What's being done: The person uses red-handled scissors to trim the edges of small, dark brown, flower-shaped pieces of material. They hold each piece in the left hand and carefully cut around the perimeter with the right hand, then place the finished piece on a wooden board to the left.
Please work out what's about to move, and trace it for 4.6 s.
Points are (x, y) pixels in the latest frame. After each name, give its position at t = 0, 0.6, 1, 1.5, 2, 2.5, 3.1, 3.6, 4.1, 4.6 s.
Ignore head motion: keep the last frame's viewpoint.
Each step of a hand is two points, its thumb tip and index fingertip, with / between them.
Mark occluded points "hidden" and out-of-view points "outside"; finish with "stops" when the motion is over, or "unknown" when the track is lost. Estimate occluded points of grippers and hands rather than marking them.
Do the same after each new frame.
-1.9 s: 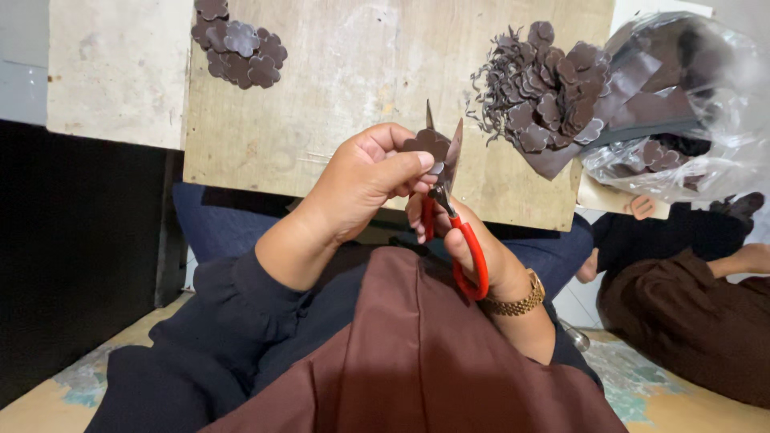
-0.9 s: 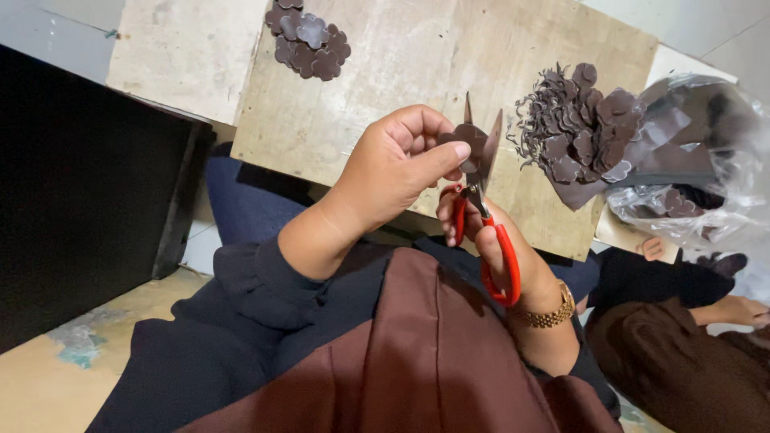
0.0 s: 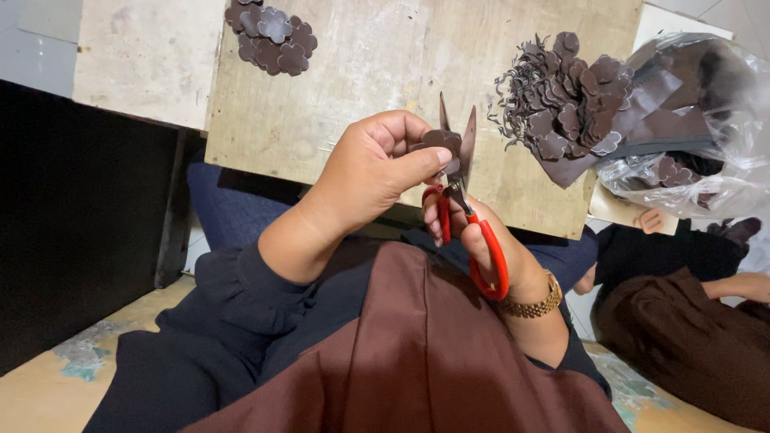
red-handled scissors: (458, 194) (454, 194) (455, 194) (458, 191) (455, 190) (453, 192) (449, 192) (446, 194) stops
dark brown flower-shaped piece: (439, 149) (439, 150) (444, 158) (447, 157) (441, 156) (435, 157) (426, 150) (422, 148) (416, 146) (415, 144)
left hand: (441, 156)/(442, 150) (439, 153)/(440, 150) (442, 157)/(443, 161) (444, 157)/(442, 158) (437, 156)/(444, 150) (434, 153)/(443, 150) (428, 143)/(430, 146) (424, 141)/(425, 144) (421, 140)/(420, 142) (420, 139)/(420, 141)
right hand: (476, 232)/(424, 201) (470, 227)/(423, 211) (470, 230)/(423, 197) (466, 211)/(427, 196) (464, 215)/(436, 220) (460, 213)/(438, 228) (456, 213)/(435, 227) (447, 213)/(433, 228) (443, 214)/(431, 231) (437, 214)/(432, 233)

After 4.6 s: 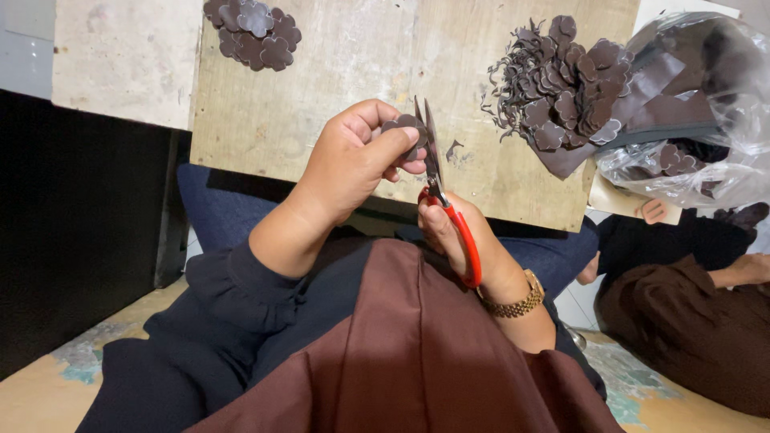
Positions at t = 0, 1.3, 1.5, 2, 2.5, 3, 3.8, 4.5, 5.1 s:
dark brown flower-shaped piece: (404, 137) (414, 138) (414, 137) (409, 137) (406, 132) (408, 142) (408, 139) (408, 146) (415, 150)
left hand: (409, 131)/(409, 133) (422, 140)/(415, 136) (421, 139)/(412, 135) (417, 140)/(411, 134) (413, 136)/(407, 121) (417, 149)/(410, 131) (410, 142)/(401, 125) (412, 150)/(396, 121) (418, 154)/(408, 145)
right hand: (429, 209)/(426, 228) (442, 208)/(421, 221) (443, 204)/(424, 220) (437, 206)/(423, 224) (435, 211)/(421, 228) (438, 217)/(414, 221) (437, 215)/(422, 229) (439, 220)/(418, 226) (446, 226)/(408, 217)

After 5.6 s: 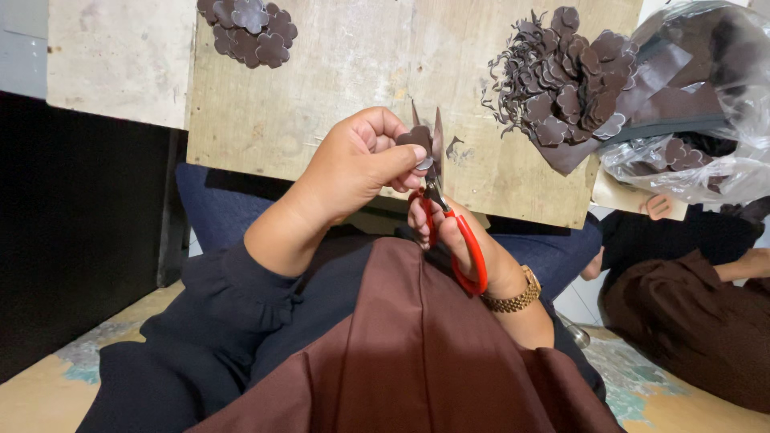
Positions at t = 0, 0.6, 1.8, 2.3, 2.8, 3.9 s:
dark brown flower-shaped piece: (415, 147) (423, 155) (424, 155) (431, 158) (428, 157) (413, 145)
left hand: (416, 149)/(409, 144) (423, 158)/(418, 155) (424, 157)/(426, 154) (433, 161)/(425, 163) (426, 160)/(424, 159) (412, 148)/(412, 144)
right hand: (450, 220)/(417, 222) (453, 224)/(410, 200) (456, 221)/(413, 195) (451, 210)/(418, 195) (449, 209)/(424, 216) (449, 201)/(431, 222)

